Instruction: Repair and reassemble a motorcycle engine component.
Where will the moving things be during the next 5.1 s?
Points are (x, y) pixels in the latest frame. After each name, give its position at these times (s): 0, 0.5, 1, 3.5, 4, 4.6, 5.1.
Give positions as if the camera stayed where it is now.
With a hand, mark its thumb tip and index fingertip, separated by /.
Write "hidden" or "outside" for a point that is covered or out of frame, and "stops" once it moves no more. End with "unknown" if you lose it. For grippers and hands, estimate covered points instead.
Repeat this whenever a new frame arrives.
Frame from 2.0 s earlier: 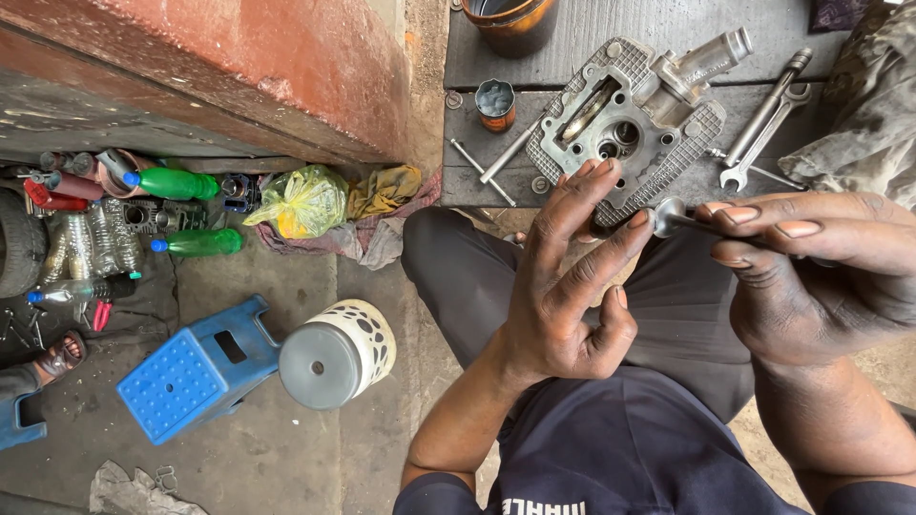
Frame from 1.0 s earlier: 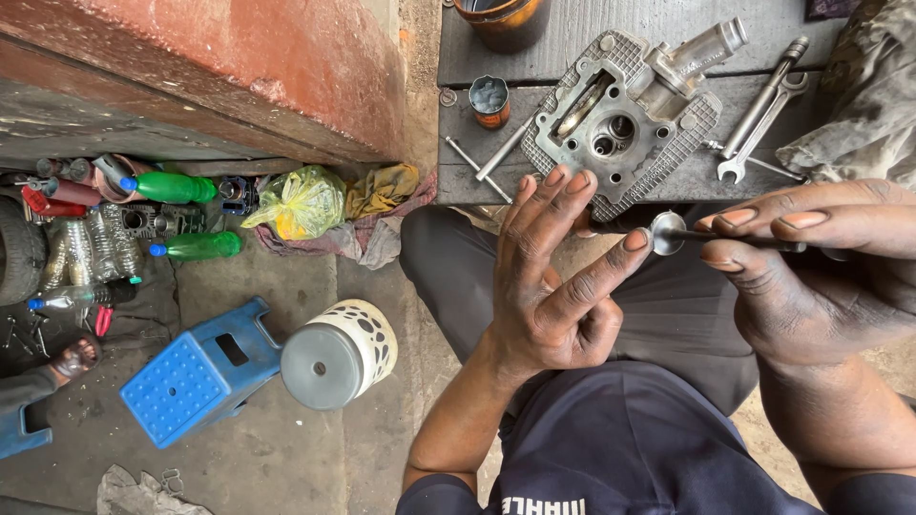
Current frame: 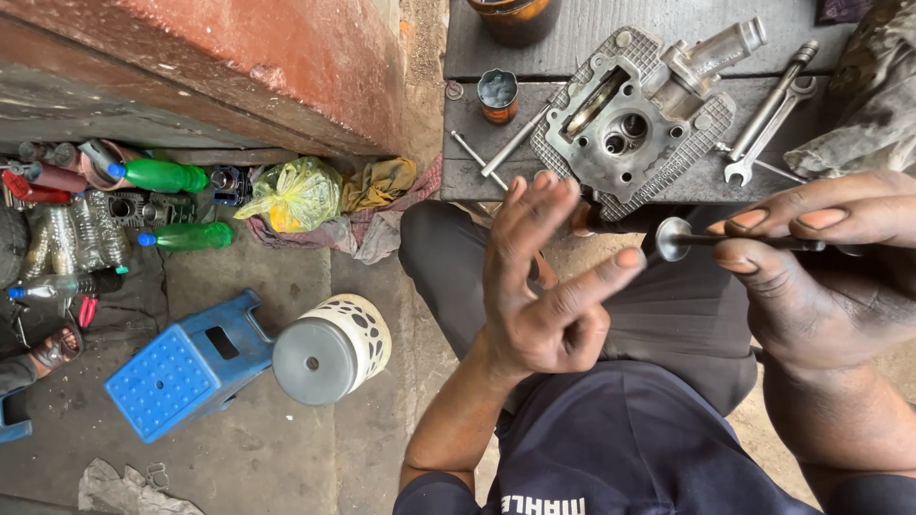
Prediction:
larger engine valve: (723, 240) (687, 252) (691, 251) hidden hidden hidden (559, 130)
left hand: (587, 286)/(632, 259) (579, 270)/(624, 243) (585, 267)/(623, 246) (470, 285)/(475, 248) (491, 285)/(501, 246) (490, 288)/(496, 249) (500, 291)/(507, 253)
right hand: (726, 246)/(814, 218) (730, 263)/(771, 232) (735, 262)/(777, 233) unknown

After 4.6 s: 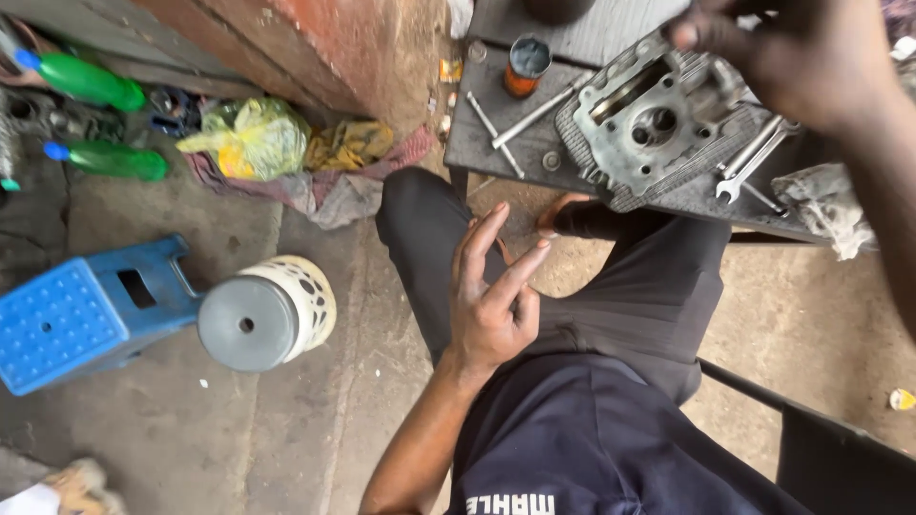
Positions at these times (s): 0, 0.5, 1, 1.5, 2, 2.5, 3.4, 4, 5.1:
dirty grey rag: (827, 205) (827, 205) (827, 205) (827, 205) (827, 205) (853, 185) (872, 163) (826, 214) (826, 214)
left hand: (519, 278)/(543, 240) (526, 283)/(553, 246) (529, 281)/(556, 243) (530, 283)/(560, 245) (535, 286)/(564, 247) (531, 286)/(562, 252) (564, 278)/(606, 244) (636, 268)/(624, 202) (565, 284)/(596, 222)
right hand: (705, 30)/(708, 38) (661, 126)/(653, 102) (656, 184)/(638, 135) (673, 193)/(668, 134) (648, 192)/(668, 131) outside outside (753, 287)/(651, 158) (699, 247)/(712, 225)

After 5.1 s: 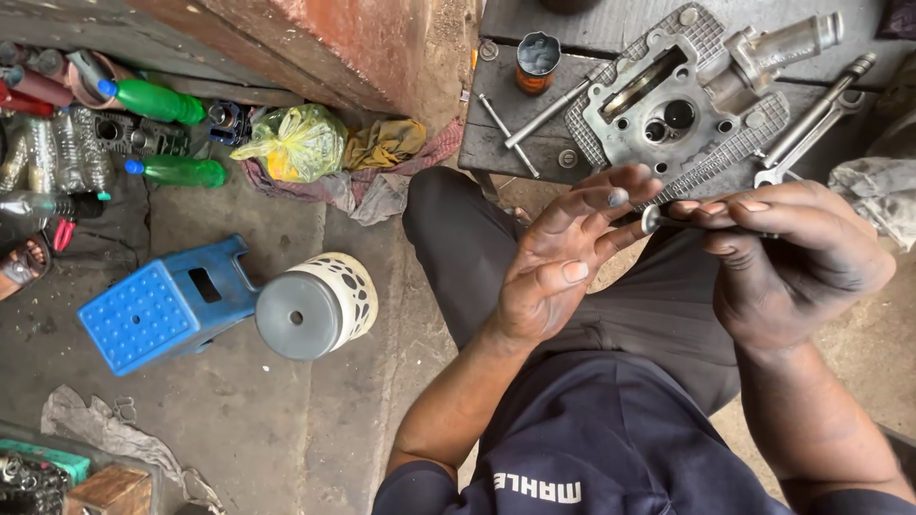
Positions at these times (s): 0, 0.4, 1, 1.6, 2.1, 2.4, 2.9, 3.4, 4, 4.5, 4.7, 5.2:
smaller engine valve: (690, 223) (679, 226) (697, 235) (694, 240) (690, 236) (691, 235) (711, 247) (726, 251) (750, 244) (776, 238) (774, 235) (771, 231)
small open orange tin of grinding paste: (537, 61) (537, 61) (537, 61) (537, 61) (537, 61) (537, 61) (537, 61) (537, 61) (537, 61) (523, 77) (516, 78) (513, 77)
left hand: (582, 271)/(612, 207) (590, 278)/(623, 226) (576, 265)/(611, 230) (596, 279)/(639, 239) (601, 295)/(634, 219) (604, 291)/(648, 232) (593, 270)/(654, 232) (609, 255)/(662, 248) (547, 93)/(528, 54) (538, 106)/(525, 88) (534, 105)/(521, 90) (531, 97)/(519, 87)
right hand: (720, 229)/(736, 205) (692, 229)/(703, 218) (732, 256)/(741, 241) (714, 260)/(725, 239) (718, 246)/(734, 232) (715, 242)/(732, 226) (719, 256)/(746, 227) (726, 262)/(765, 232) (757, 245)/(787, 242) (780, 237)/(805, 230) stops

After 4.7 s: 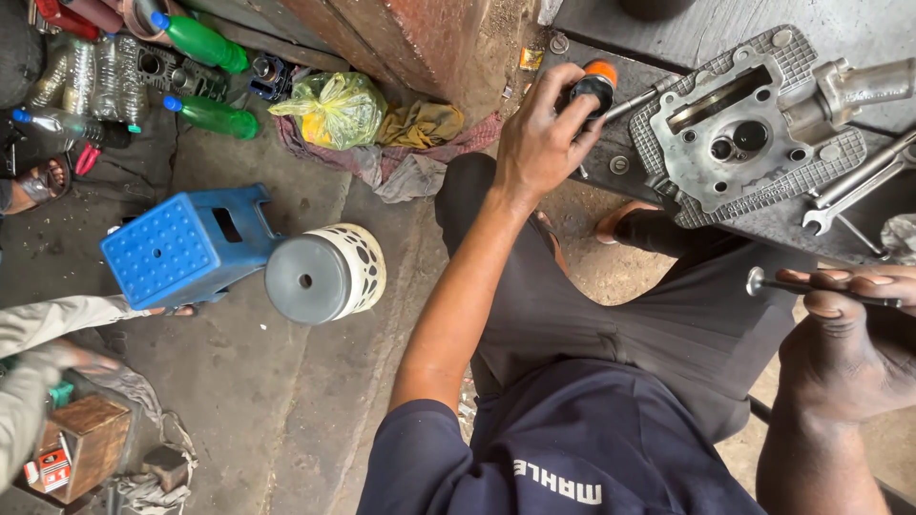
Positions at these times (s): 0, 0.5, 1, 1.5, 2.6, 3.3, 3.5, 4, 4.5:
smaller engine valve: (820, 290) (815, 288) (818, 290) (818, 278) (790, 270) (785, 294) (782, 298) (789, 311) (796, 319)
small open orange tin of grinding paste: (593, 89) (588, 88) (589, 85) (582, 81) (644, 86) stops
left hand: (600, 120)/(592, 103) (599, 113)/(589, 99) (598, 107)/(583, 94) (598, 99)/(578, 88) (666, 314)/(717, 231) (679, 361)/(760, 267) (681, 354)/(757, 278) (682, 322)/(763, 304) (678, 292)/(750, 313)
right hand: (826, 289)/(852, 289) (825, 289)/(846, 291) (822, 286)/(845, 290) (827, 289)/(830, 276) (821, 290)/(851, 275) (852, 329)/(870, 317) (857, 332)/(872, 321) (867, 351)/(884, 337) (865, 372)/(884, 360)

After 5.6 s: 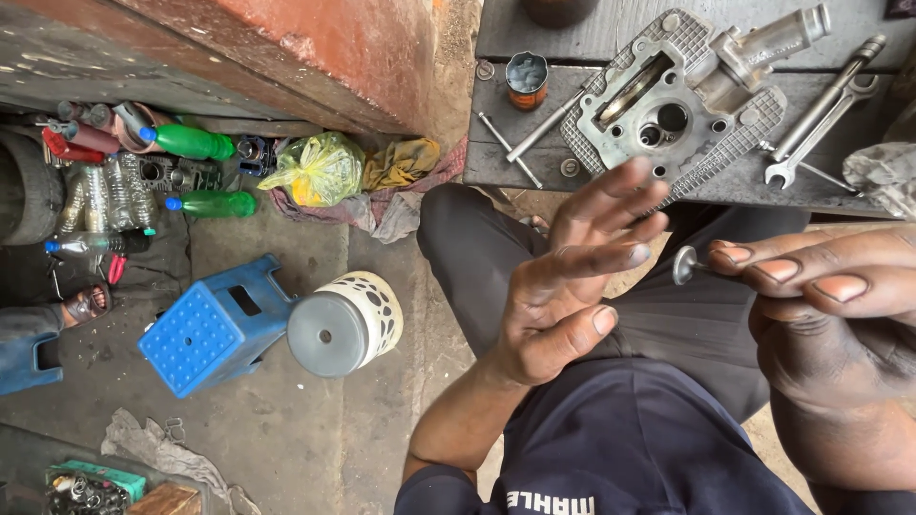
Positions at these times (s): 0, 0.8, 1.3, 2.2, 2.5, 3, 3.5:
smaller engine valve: (711, 270) (712, 267) (707, 274) (710, 284) (712, 284) (717, 279) (702, 291)
left hand: (609, 315)/(634, 269) (589, 288)/(635, 264) (619, 325)/(659, 278) (639, 305)/(669, 275) (613, 266)/(665, 262) (607, 291)/(643, 271) (631, 289)/(676, 288)
right hand: (794, 295)/(823, 281) (793, 301)/(819, 285) (780, 304)/(817, 293) (791, 320)/(816, 312) (792, 318)/(814, 314) (800, 306)/(783, 322) (807, 311)/(807, 319)

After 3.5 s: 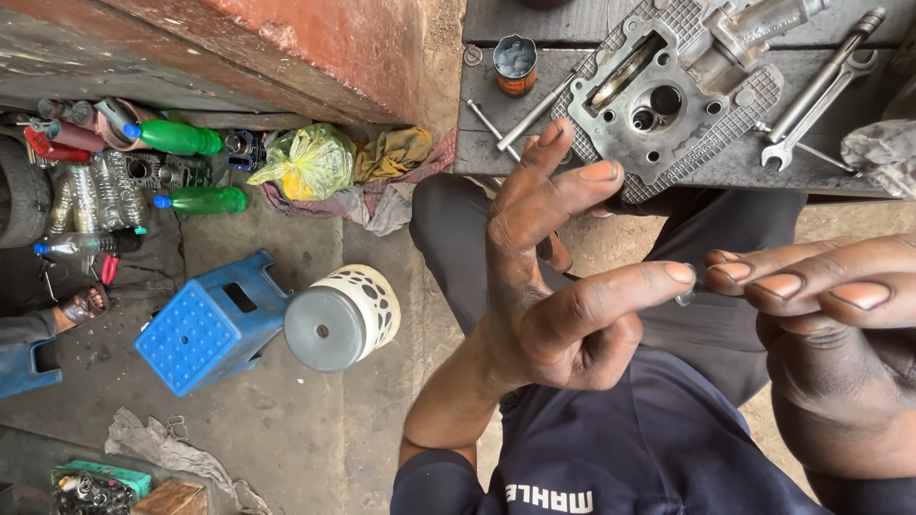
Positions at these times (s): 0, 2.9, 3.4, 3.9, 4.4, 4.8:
smaller engine valve: (701, 285) hidden hidden hidden (576, 118) (603, 84)
left hand: (628, 284)/(674, 283) (461, 198)/(445, 158) (455, 197)/(440, 157) (460, 180)/(436, 153) (561, 94)/(519, 62) (610, 88)/(590, 51)

